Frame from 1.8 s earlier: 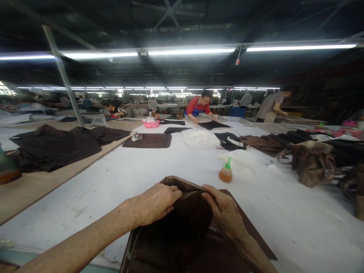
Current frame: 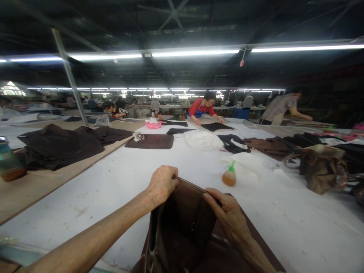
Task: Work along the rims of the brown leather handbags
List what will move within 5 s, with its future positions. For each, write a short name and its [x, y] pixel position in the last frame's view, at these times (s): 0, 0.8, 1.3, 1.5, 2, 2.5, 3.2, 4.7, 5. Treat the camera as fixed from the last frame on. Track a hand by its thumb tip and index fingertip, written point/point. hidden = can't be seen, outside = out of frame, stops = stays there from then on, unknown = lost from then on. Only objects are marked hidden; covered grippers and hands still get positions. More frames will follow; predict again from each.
brown leather handbag: [180, 231] [181, 232] [180, 231] [179, 232] [179, 233] [186, 234] outside [149, 269] [141, 270]
left hand: [173, 183]/[174, 185] [174, 183]/[176, 184] [170, 181]/[173, 182] [168, 182]/[174, 178] [169, 182]/[176, 171] [171, 200]/[159, 165] [88, 230]/[117, 215] [150, 206]/[153, 211] [148, 202]/[150, 206]
right hand: [206, 194]/[202, 193] [200, 188]/[201, 194] [187, 182]/[189, 189] [186, 184]/[190, 191] [180, 182]/[181, 186] [182, 183]/[185, 186] [180, 212]/[190, 223] [170, 212]/[175, 210] [166, 205]/[164, 202]

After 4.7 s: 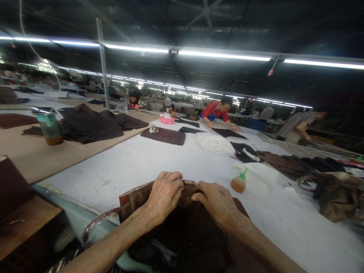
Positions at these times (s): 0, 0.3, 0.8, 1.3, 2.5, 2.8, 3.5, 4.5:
brown leather handbag: [179, 231] [172, 230] [173, 228] [171, 229] [169, 225] [169, 226] [169, 228] [169, 231]
left hand: [181, 186]/[182, 191] [178, 183]/[179, 187] [178, 181]/[179, 187] [178, 182]/[179, 188] [165, 188]/[169, 178] [173, 181]/[173, 183] [174, 181]/[173, 187] [157, 198]/[160, 181]
right hand: [196, 195]/[199, 195] [193, 189]/[190, 186] [189, 182]/[194, 191] [190, 183]/[195, 192] [186, 181]/[188, 190] [184, 182]/[189, 192] [189, 184]/[190, 191] [180, 184]/[182, 191]

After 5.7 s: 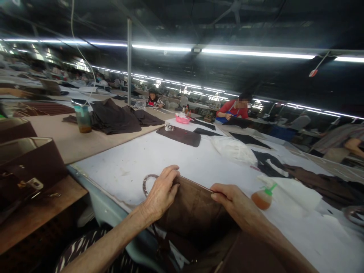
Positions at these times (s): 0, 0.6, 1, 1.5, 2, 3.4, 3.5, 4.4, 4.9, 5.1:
left hand: [174, 185]/[180, 179] [182, 186]/[186, 187] [186, 184]/[185, 188] [186, 182]/[185, 184] [186, 183]/[189, 190] [176, 188]/[175, 190] [177, 186]/[176, 191] [169, 193]/[175, 192] [173, 198]/[179, 194] [172, 201]/[180, 196]
right hand: [214, 196]/[216, 204] [213, 194]/[216, 203] [213, 195]/[216, 205] [211, 193]/[216, 203] [213, 195]/[208, 198] [196, 190]/[205, 199] [196, 189]/[204, 198] [196, 188]/[201, 197] stops

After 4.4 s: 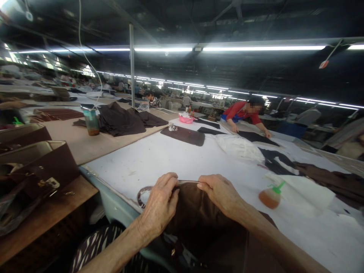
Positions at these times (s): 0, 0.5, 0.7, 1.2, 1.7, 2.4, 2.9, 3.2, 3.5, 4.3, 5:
left hand: [174, 190]/[181, 189] [178, 195]/[184, 190] [178, 197]/[185, 193] [180, 193]/[188, 184] [176, 180]/[182, 177] [180, 181]/[183, 186] [181, 180]/[188, 177] [182, 182]/[187, 184] [181, 182]/[186, 186] [165, 192]/[170, 182] [175, 188]/[175, 190]
right hand: [201, 185]/[206, 194] [201, 183]/[205, 192] [200, 183]/[204, 192] [199, 182]/[202, 189] [201, 183]/[205, 191] [200, 182]/[205, 191] [202, 184]/[206, 193] [200, 191]/[199, 190] [194, 185]/[201, 193] [188, 187]/[196, 196] [189, 188]/[197, 197]

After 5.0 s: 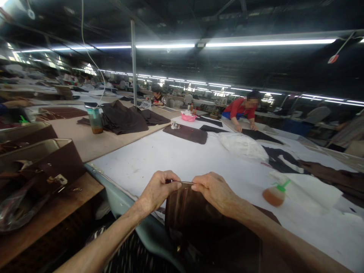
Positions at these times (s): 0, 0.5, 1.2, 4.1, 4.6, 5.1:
brown leather handbag: [210, 231] [210, 233] [208, 233] [228, 223] [207, 220] [207, 222]
left hand: [182, 185]/[181, 188] [179, 186]/[182, 191] [173, 189]/[176, 192] [200, 197]/[195, 192] [181, 180]/[185, 182] unknown
right hand: [196, 186]/[203, 195] [186, 187]/[194, 195] [182, 186]/[191, 196] [251, 212]/[246, 204] [224, 216]/[218, 215] [253, 224]/[260, 202]

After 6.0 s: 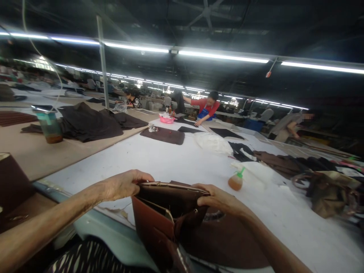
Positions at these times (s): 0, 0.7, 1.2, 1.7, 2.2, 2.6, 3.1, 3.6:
brown leather handbag: [169, 220] [171, 217] [170, 218] [167, 220] [165, 222] stops
left hand: [135, 195]/[154, 192] [142, 196]/[161, 193] [141, 196]/[160, 194] [138, 198]/[161, 195] [136, 199]/[156, 197] [136, 199]/[154, 200] stops
right hand: [201, 204]/[191, 195] [200, 193]/[195, 195] [197, 189]/[195, 195] [189, 188]/[189, 191] [177, 187]/[180, 194] [174, 189]/[175, 188] [166, 186]/[170, 188] [164, 183]/[171, 190]

